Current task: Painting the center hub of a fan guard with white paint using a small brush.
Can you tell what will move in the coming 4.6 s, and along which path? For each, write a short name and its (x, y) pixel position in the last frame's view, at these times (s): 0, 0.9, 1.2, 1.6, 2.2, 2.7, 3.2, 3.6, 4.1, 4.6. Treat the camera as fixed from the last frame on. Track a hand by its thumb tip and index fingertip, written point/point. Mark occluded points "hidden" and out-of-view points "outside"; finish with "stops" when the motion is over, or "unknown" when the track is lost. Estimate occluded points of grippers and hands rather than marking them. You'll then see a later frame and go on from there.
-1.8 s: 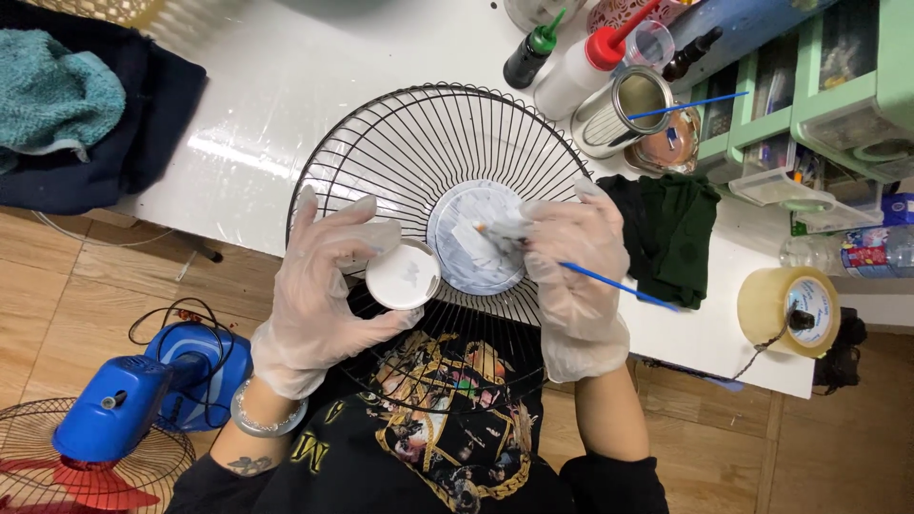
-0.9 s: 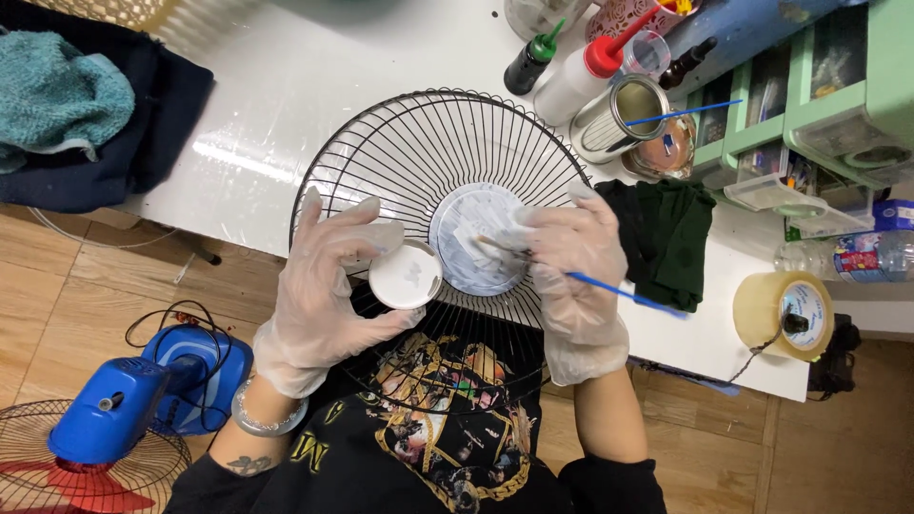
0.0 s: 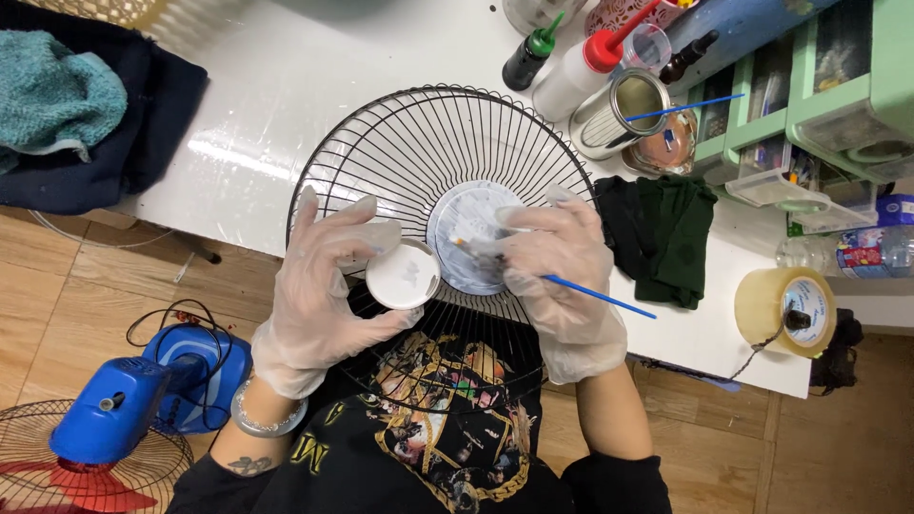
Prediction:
blue-handled paintbrush: (557, 280) (581, 287) (585, 284) (587, 278) (591, 280) (542, 303) (518, 299) (624, 293) (618, 291) (610, 280)
right hand: (522, 280)/(499, 271) (537, 278)/(501, 262) (543, 268)/(524, 279) (549, 265)/(533, 268) (547, 254)/(541, 281) (496, 304)/(476, 294) (473, 291)/(451, 280) (593, 263)/(545, 272) (579, 264)/(556, 269) (605, 224)/(578, 215)

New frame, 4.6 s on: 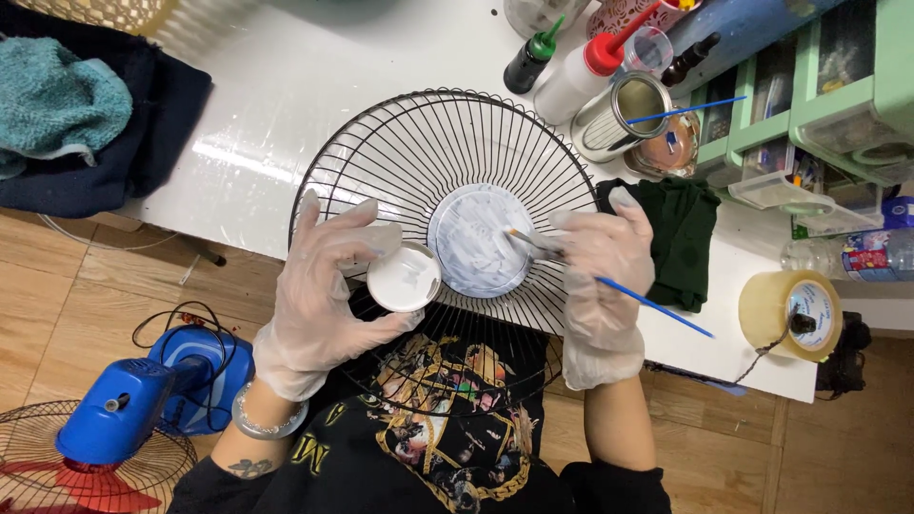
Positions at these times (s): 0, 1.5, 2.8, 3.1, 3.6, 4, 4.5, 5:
blue-handled paintbrush: (611, 283) (646, 283) (631, 288) (639, 323) (629, 330) (603, 287) (613, 289) (631, 294)
right hand: (606, 227)/(580, 218) (603, 266)/(579, 260) (599, 263)/(572, 258) (596, 295)/(592, 288) (591, 303)/(583, 280) (572, 275)/(559, 248) (569, 269)/(555, 282) (586, 274)/(563, 280)

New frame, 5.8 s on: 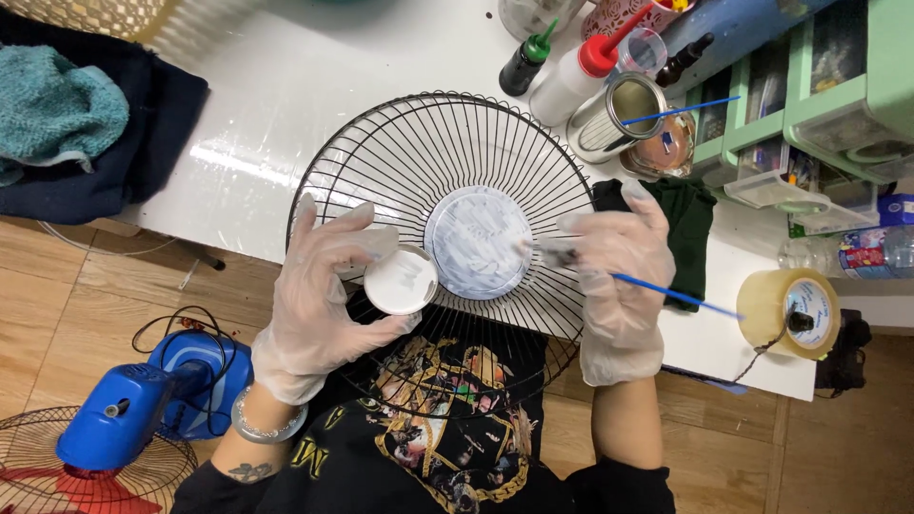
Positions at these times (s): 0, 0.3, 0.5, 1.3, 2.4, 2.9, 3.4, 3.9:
blue-handled paintbrush: (633, 281) (643, 274) (628, 269) (647, 271) (648, 277) (619, 303) (627, 317) (505, 310)
right hand: (589, 260)/(560, 265) (596, 254)/(578, 266) (591, 253)/(563, 267) (605, 249)/(574, 266) (601, 252)/(583, 261) (585, 287)/(560, 281) (590, 285)/(572, 270) (471, 303)/(448, 304)

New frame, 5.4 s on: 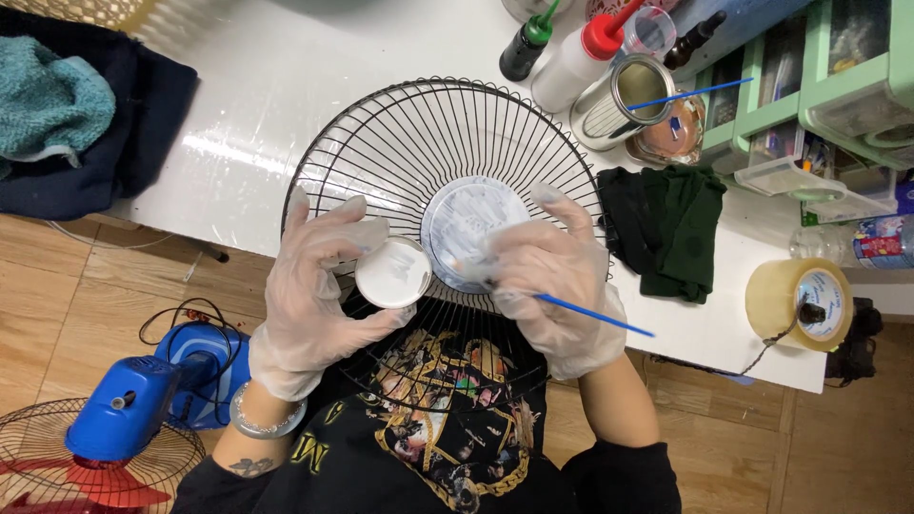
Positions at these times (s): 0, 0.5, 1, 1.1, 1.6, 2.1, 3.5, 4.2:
blue-handled paintbrush: (554, 300) (578, 302) (542, 294) (569, 304) (544, 302) (574, 307) (583, 298) (588, 281)
right hand: (538, 298)/(536, 206) (572, 222)/(525, 223) (497, 282)/(536, 205) (518, 287)/(477, 280) (506, 292)/(470, 284) (524, 281)/(535, 213) (536, 288)/(495, 274) (542, 273)/(535, 293)

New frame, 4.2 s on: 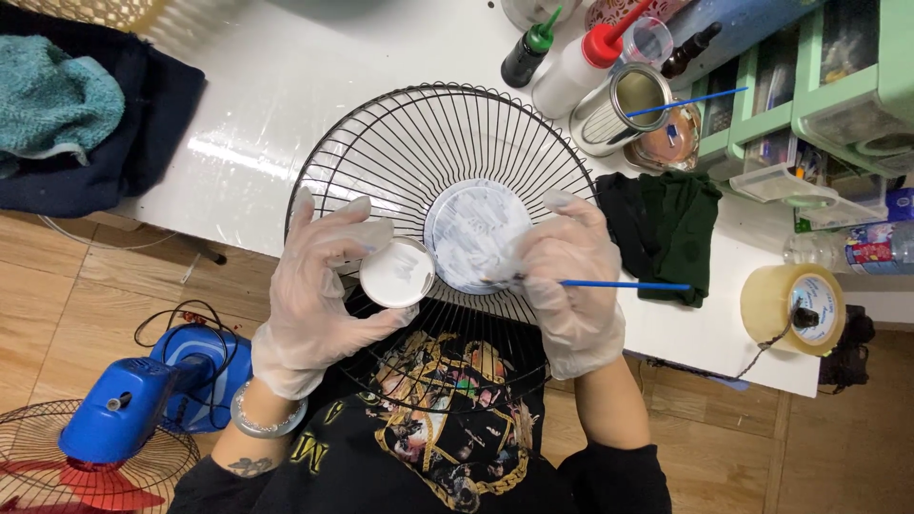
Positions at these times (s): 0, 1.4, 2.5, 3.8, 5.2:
blue-handled paintbrush: (586, 283) (624, 261) (582, 261) (573, 269) (515, 303)
right hand: (542, 274)/(534, 295) (581, 234)/(554, 255) (539, 244)/(518, 250) (537, 256)/(515, 254) (497, 286)/(474, 265)

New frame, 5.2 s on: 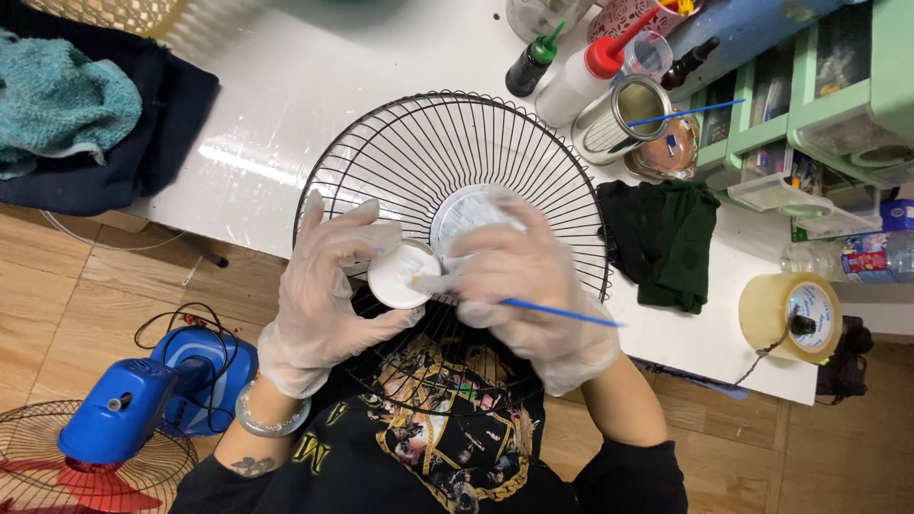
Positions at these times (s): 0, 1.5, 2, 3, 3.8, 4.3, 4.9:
blue-handled paintbrush: (518, 304) (589, 268) (600, 270) (606, 267) (601, 263) (613, 264) (608, 260)
right hand: (501, 287)/(479, 267) (550, 253)/(529, 254) (560, 250)/(528, 257) (568, 248)/(551, 262) (570, 243)/(555, 258) (578, 245)/(562, 266) (570, 237)/(548, 255)

